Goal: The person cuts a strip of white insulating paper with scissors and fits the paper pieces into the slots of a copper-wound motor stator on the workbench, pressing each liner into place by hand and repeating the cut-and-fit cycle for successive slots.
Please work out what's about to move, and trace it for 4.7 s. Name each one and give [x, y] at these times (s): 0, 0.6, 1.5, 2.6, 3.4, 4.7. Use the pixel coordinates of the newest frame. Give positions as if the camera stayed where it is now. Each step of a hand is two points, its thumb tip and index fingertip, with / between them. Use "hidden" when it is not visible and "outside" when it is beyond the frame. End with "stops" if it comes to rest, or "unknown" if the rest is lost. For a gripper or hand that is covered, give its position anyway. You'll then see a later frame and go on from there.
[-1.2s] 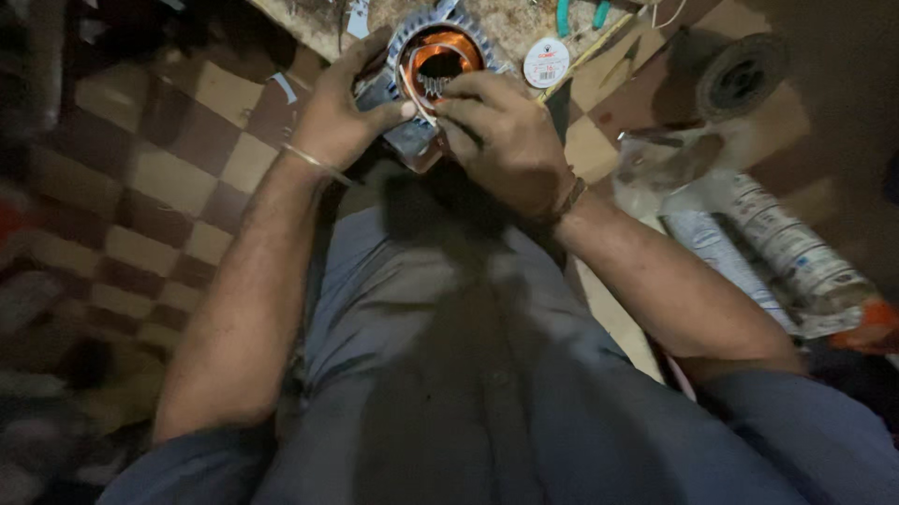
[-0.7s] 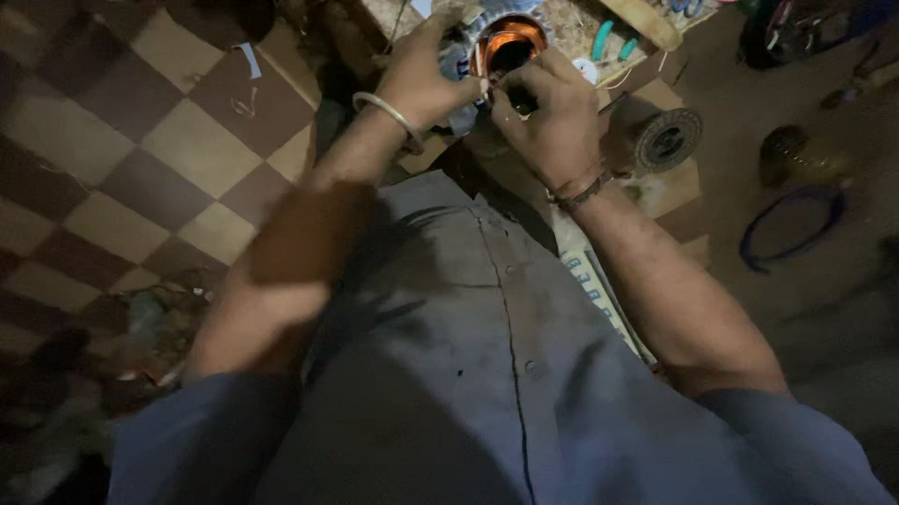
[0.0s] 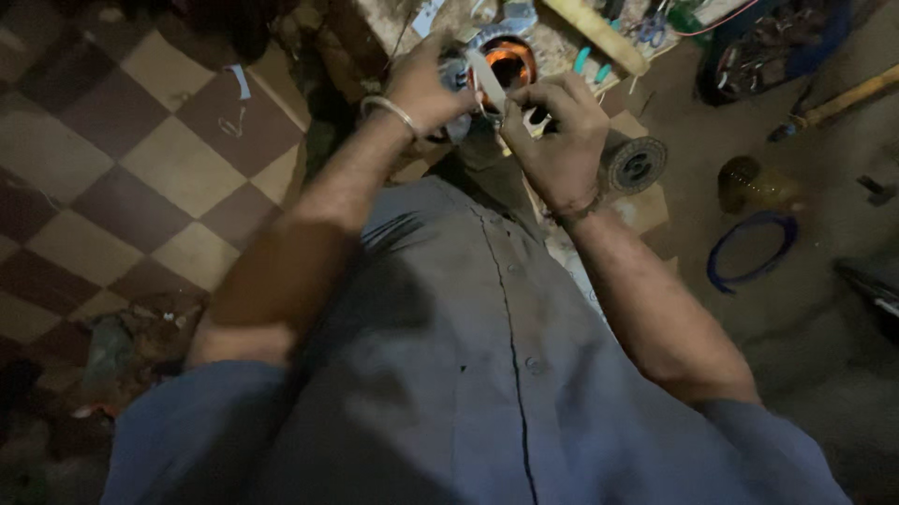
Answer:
white insulating paper strip: [486, 79] [532, 72] [440, 36] [590, 40] [587, 58] [587, 125]
blue-handled scissors: [656, 14] [656, 14] [761, 31] [608, 143] [603, 129] [608, 141]
left hand: [476, 98]/[443, 33] [516, 96]/[501, 79] [465, 85]/[463, 91] [589, 77]/[564, 91] [587, 87]/[573, 93] [583, 163]/[566, 161]
right hand: [512, 105]/[519, 98] [614, 84]/[619, 81] [708, 73]/[690, 69] [563, 289]/[582, 260] [568, 269]/[588, 255] [584, 278]/[585, 262]

